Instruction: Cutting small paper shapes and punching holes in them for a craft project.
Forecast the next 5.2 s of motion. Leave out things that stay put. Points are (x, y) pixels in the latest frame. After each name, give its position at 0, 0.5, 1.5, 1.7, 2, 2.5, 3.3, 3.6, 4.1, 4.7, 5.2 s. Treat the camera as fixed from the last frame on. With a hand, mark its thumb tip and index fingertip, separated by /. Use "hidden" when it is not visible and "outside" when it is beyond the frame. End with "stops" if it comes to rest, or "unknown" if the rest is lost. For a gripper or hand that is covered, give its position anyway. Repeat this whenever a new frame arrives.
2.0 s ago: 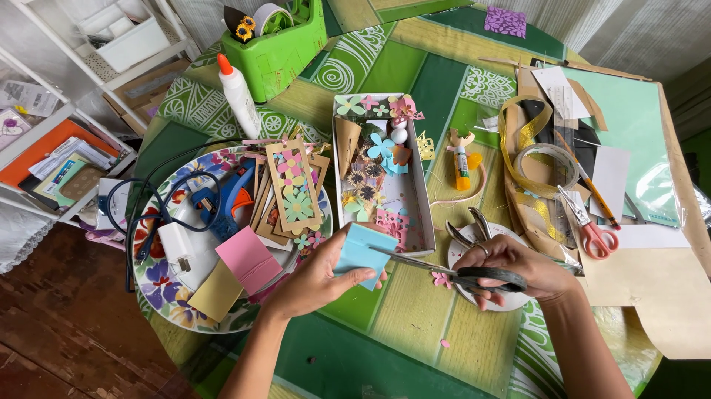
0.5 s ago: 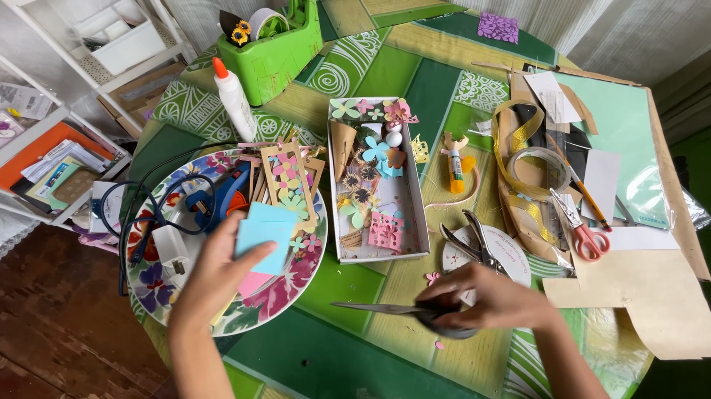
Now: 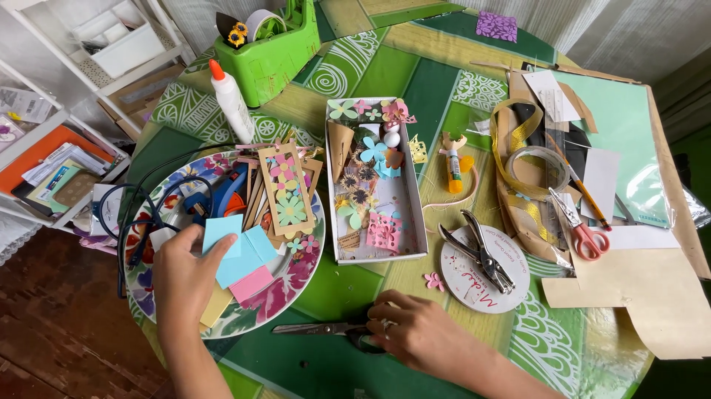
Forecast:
small light blue paper square: (222, 235) (305, 229) (347, 236) (381, 256) (420, 243) (414, 251) (418, 249) (417, 253) (418, 255) (417, 258) (415, 269)
left hand: (232, 238)/(210, 263) (296, 225)/(287, 195) (339, 246)/(345, 216) (370, 255)/(367, 220) (404, 243)/(407, 242) (395, 229)/(417, 252) (415, 247)/(414, 246) (411, 245)/(415, 248) (413, 247)/(416, 251) (412, 253)/(415, 247) (409, 254)/(411, 247)
right hand: (366, 340)/(377, 334) (457, 239)/(464, 213) (446, 256)/(460, 212) (410, 266)/(408, 232) (433, 248)/(432, 231) (442, 251)/(411, 243) (419, 253)/(416, 246) (418, 256)/(414, 250) (423, 253)/(421, 256) (421, 258)/(422, 258) (424, 257)/(417, 251)

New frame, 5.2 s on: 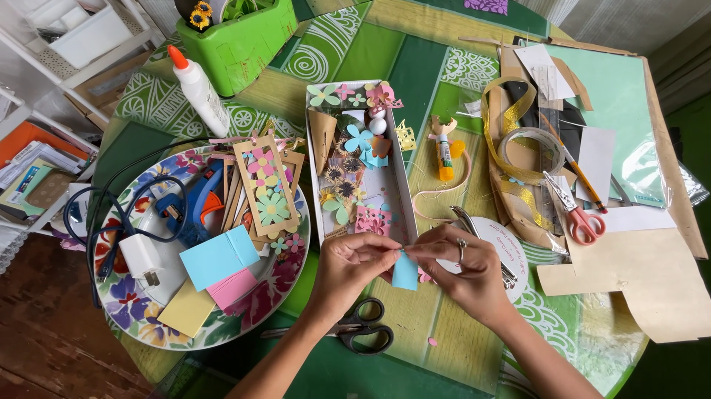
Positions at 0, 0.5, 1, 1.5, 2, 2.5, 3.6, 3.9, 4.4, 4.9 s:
black-handled scissors: (344, 327) (344, 327) (344, 327) (344, 327) (344, 327) (344, 327) (344, 327) (339, 326) (346, 323) (391, 272)
small light blue paper square: (405, 270) (405, 267) (406, 260) (405, 269) (409, 270) (406, 273) (384, 215) (369, 213) (334, 201) (339, 208)
left hand: (398, 254)/(401, 246) (397, 251)/(406, 253) (398, 253)/(404, 252) (400, 257)/(404, 254) (404, 261)/(409, 259) (406, 264)/(407, 261) (369, 234)/(377, 236) (360, 233)/(361, 235) (322, 226)/(316, 207) (333, 236)/(329, 231)
right hand: (415, 257)/(406, 252) (420, 253)/(404, 256) (423, 254)/(403, 238) (410, 256)/(404, 256) (414, 255)/(411, 259) (415, 261)/(409, 258) (379, 330)/(368, 315) (377, 359)/(363, 326) (394, 330)/(364, 309) (382, 292)/(370, 257)

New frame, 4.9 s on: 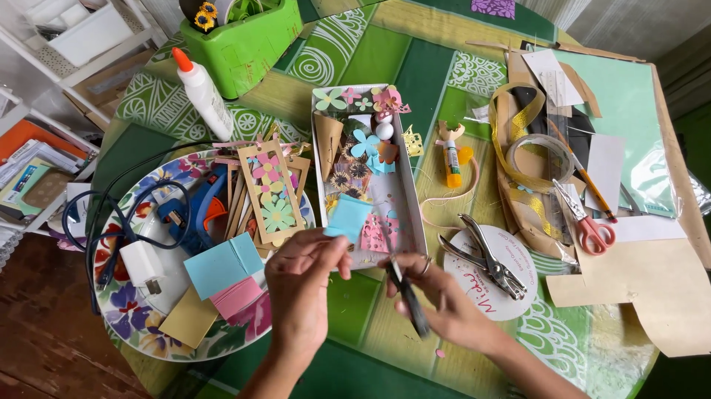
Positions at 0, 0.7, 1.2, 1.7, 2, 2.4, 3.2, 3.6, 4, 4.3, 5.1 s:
black-handled scissors: (400, 283) (387, 285) (386, 284) (386, 281) (388, 283) (389, 283) (393, 277) stops
small light blue paper square: (349, 218) (371, 235) (369, 235) (370, 237) (370, 238) (375, 240) (386, 230) (384, 236) (389, 236) (392, 238) (401, 244)
left hand: (343, 247)/(339, 242) (367, 259)/(363, 259) (367, 260)/(363, 264) (367, 264)/(363, 266) (370, 265)/(365, 268) (372, 266)/(365, 272) (373, 259)/(377, 259) (373, 260)/(375, 269) (377, 269)/(380, 266) (382, 265)/(383, 268) (380, 260)/(383, 266)
right hand: (392, 305)/(379, 267) (389, 325)/(370, 290) (387, 324)/(370, 292) (383, 322)/(368, 291) (389, 323)/(372, 289) (394, 322)/(374, 284) (395, 317)/(379, 284) stops

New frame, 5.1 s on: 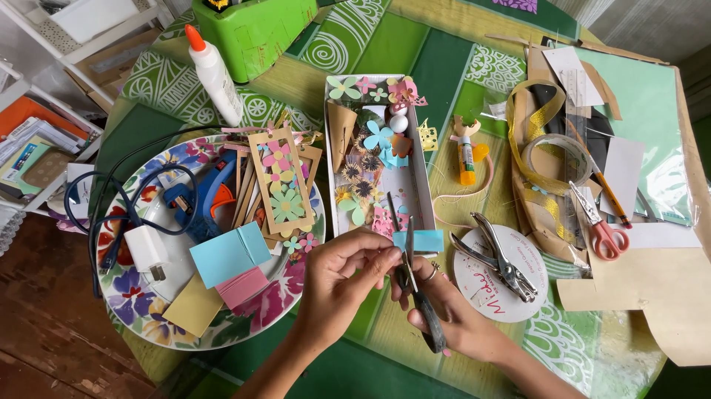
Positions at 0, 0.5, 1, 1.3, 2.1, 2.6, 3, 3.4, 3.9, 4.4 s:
small light blue paper square: (419, 241) (418, 250) (427, 235) (413, 233) (411, 231) (422, 245) (421, 246) (414, 253) (431, 254) (419, 256)

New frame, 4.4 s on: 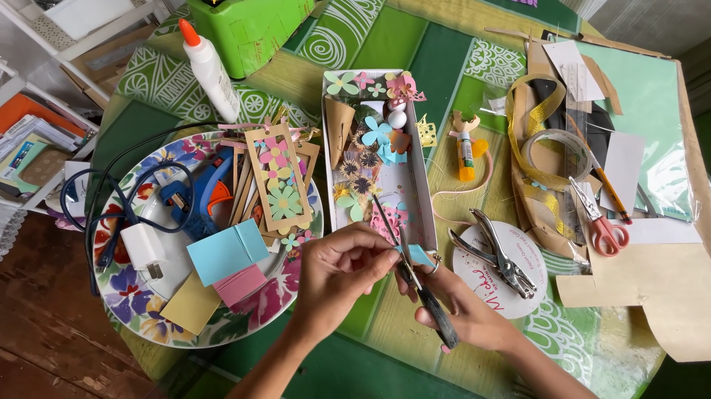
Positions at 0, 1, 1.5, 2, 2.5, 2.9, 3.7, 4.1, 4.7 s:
black-handled scissors: (410, 274) (408, 277) (406, 274) (405, 272) (406, 268) (406, 270) (407, 262) stops
small light blue paper square: (418, 255) (410, 256) (399, 256) (396, 254) (404, 247) (399, 246) (383, 231) (381, 227) (377, 218)
left hand: (394, 258)/(396, 259) (397, 259)/(400, 262) (390, 263)/(390, 263) (386, 259)/(387, 262) (393, 251)/(396, 250) (393, 254)/(394, 253) (387, 249)/(388, 253) (383, 251)/(386, 252) (383, 245)/(384, 246)
right hand: (418, 314)/(395, 273) (407, 317)/(386, 275) (412, 314)/(396, 282) (408, 312)/(401, 287) (408, 307)/(389, 270) (412, 308)/(393, 277) (411, 300)/(395, 268) stops

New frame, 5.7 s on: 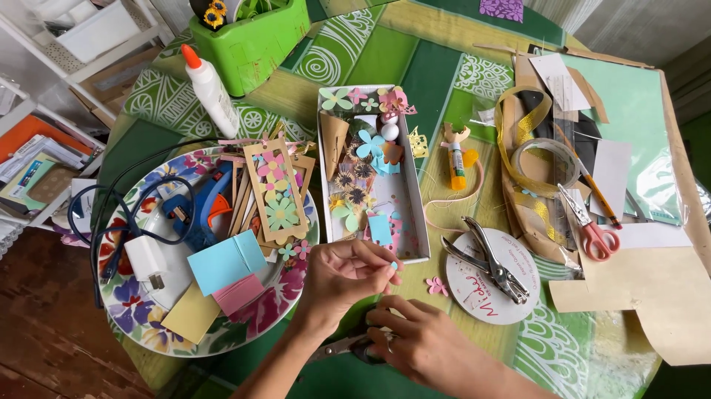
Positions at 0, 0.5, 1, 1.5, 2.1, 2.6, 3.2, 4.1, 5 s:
tiny blue paper flower cutout: (394, 265) (421, 279) (428, 289) (428, 289) (428, 286) (423, 278) (413, 274) (422, 281) (442, 281)
left hand: (392, 277)/(386, 276) (419, 293)/(418, 277) (428, 302)/(429, 284) (422, 289)/(430, 259) (418, 288)/(426, 260) (420, 285)/(423, 265) (420, 286)/(425, 264) (423, 283)/(421, 288) (420, 317)/(436, 283)
right hand: (365, 346)/(380, 338) (432, 292)/(427, 280) (434, 293)/(428, 284) (438, 289)/(428, 282) (434, 287)/(428, 273) (431, 282)/(429, 278) (426, 276)/(423, 278) (432, 281)/(427, 286) (443, 275)/(445, 274)

